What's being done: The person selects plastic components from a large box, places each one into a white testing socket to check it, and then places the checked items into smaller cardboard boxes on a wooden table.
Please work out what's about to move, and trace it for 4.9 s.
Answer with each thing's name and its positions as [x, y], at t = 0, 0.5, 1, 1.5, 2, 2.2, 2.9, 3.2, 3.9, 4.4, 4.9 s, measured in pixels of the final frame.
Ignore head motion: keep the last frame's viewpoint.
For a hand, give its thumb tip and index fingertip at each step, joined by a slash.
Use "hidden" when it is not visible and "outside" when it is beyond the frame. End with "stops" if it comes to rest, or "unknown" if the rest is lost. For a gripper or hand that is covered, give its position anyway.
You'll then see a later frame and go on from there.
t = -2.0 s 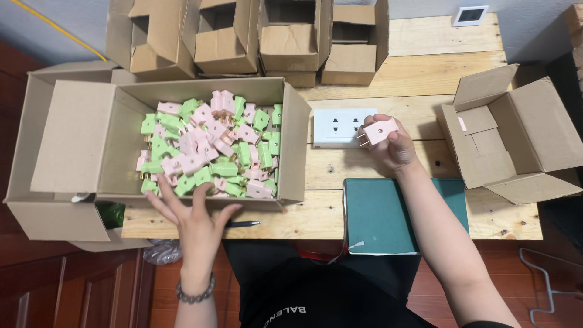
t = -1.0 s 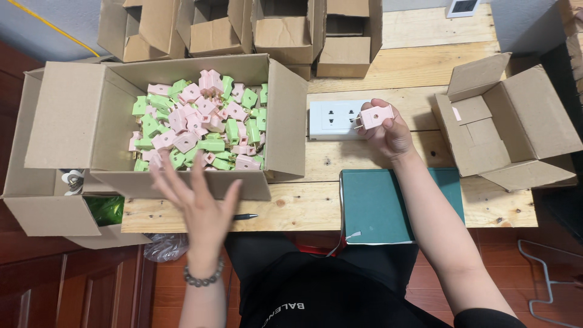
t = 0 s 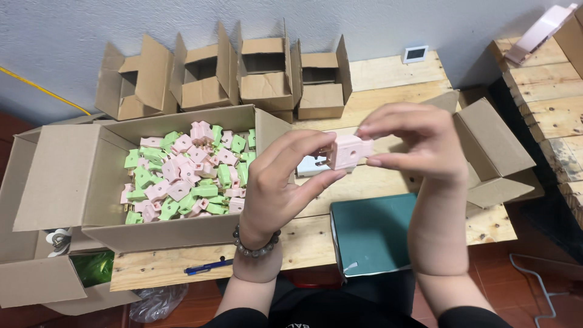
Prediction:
pink plastic plug: [350, 151] [359, 158] [364, 150] [358, 159] [351, 143] [351, 142] [352, 149] [351, 147] [309, 139] stops
left hand: [342, 171]/[336, 132] [348, 180]/[334, 145] [354, 168]/[342, 134] [365, 169]/[356, 137] [348, 153]/[347, 118] [345, 151]/[347, 119] [349, 160]/[338, 128] [351, 158]/[343, 124] [306, 144]/[304, 135] [311, 140]/[312, 139] [312, 158]/[302, 150]
right hand: [367, 164]/[363, 132] [372, 173]/[373, 137] [372, 162]/[378, 135] [354, 152]/[358, 138] [362, 179]/[370, 111] [358, 159]/[365, 125] [347, 152]/[352, 126] [358, 157]/[357, 131] [336, 141]/[334, 125] [323, 138]/[314, 125] [318, 143]/[308, 135]

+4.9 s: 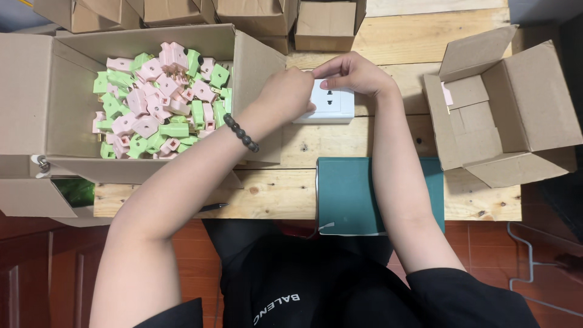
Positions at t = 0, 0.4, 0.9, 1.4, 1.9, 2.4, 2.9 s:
pink plastic plug: [305, 85] [305, 85] [316, 84] [325, 83] [335, 82] [332, 79] [356, 149]
left hand: [312, 107]/[303, 95] [313, 96]/[306, 76] [329, 80]/[335, 88] [332, 84]/[338, 79] [329, 96]/[335, 76] [348, 95]/[330, 78] [359, 152]/[359, 154]
right hand: [322, 88]/[311, 77] [319, 86]/[308, 75] [323, 78]/[309, 66] [327, 82]/[312, 51] [326, 77]/[312, 54] [322, 78]/[318, 70] [368, 159]/[363, 142]

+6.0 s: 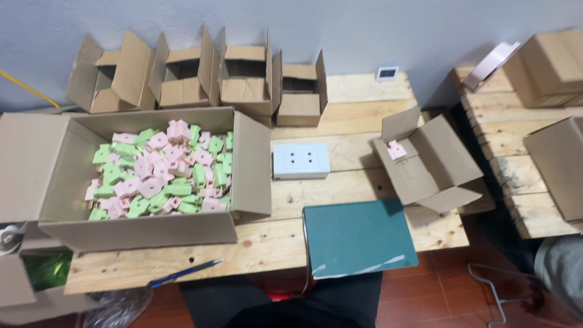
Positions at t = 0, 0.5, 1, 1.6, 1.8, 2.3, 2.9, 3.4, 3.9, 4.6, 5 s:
green plastic plug: hidden hidden hidden hidden hidden [200, 164] [304, 153] [330, 151] [320, 154] [321, 153] [326, 150]

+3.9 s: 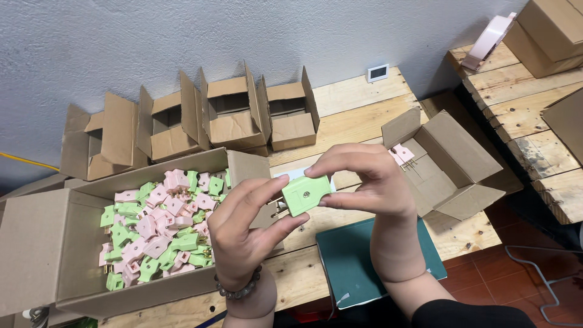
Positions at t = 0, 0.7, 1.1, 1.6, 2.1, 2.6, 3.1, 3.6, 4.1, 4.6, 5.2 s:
pink plastic plug: hidden hidden hidden hidden hidden [171, 177] [175, 171] [302, 196] [311, 186] [313, 196] [305, 192]
left hand: [306, 219]/[282, 179] [307, 221]/[287, 177] [307, 212]/[290, 172] [309, 201]/[300, 170] [198, 228]/[183, 207] [174, 177]/[162, 189] [180, 178]/[171, 180] [308, 212]/[295, 180] [304, 201]/[299, 168] [308, 208]/[303, 178] [307, 211]/[297, 176]
right hand: [317, 205]/[311, 174] [322, 207]/[316, 175] [325, 204]/[325, 173] [326, 223]/[322, 190] [323, 192]/[315, 165] [319, 193]/[310, 173] [316, 196]/[308, 174] [321, 210]/[323, 171] [324, 199]/[328, 168] [322, 220]/[325, 184] [321, 207]/[325, 169]

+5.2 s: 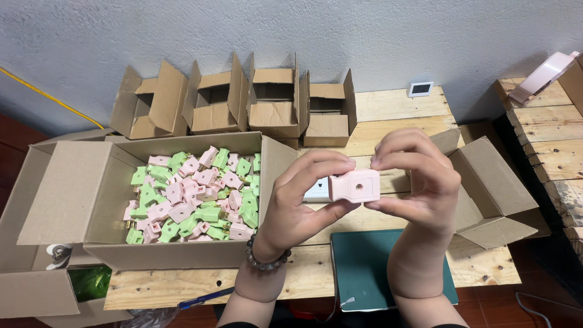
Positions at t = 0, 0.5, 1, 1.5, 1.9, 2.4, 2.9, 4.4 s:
left hand: [356, 203]/[352, 168] [351, 200]/[346, 161] [357, 213]/[344, 172] [350, 194]/[353, 171] [354, 211]/[345, 176] [362, 202]/[352, 168] [352, 203]/[347, 166] [323, 171]/[323, 173]
right hand: [368, 203]/[378, 168] [358, 205]/[368, 157] [374, 213]/[375, 181] [364, 213]/[373, 195] [360, 194]/[360, 168] [356, 199]/[360, 177] [357, 210]/[362, 165] [335, 199]/[346, 164]

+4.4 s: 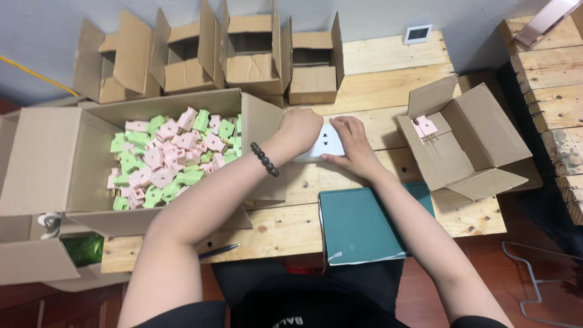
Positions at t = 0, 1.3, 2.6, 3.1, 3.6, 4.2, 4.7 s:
pink plastic plug: hidden hidden hidden [327, 148] [395, 184] [445, 117] [439, 117]
left hand: [309, 130]/[309, 132] [325, 126]/[330, 129] [326, 139]/[320, 123] [330, 158]/[322, 130] [387, 200]/[381, 166] [389, 223]/[393, 212] [388, 222]/[390, 217]
right hand: [320, 158]/[331, 121] [321, 155]/[333, 121] [320, 155]/[330, 120] [336, 167]/[339, 131] [398, 197]/[401, 173] [451, 124]/[457, 126] [443, 127]/[448, 121]

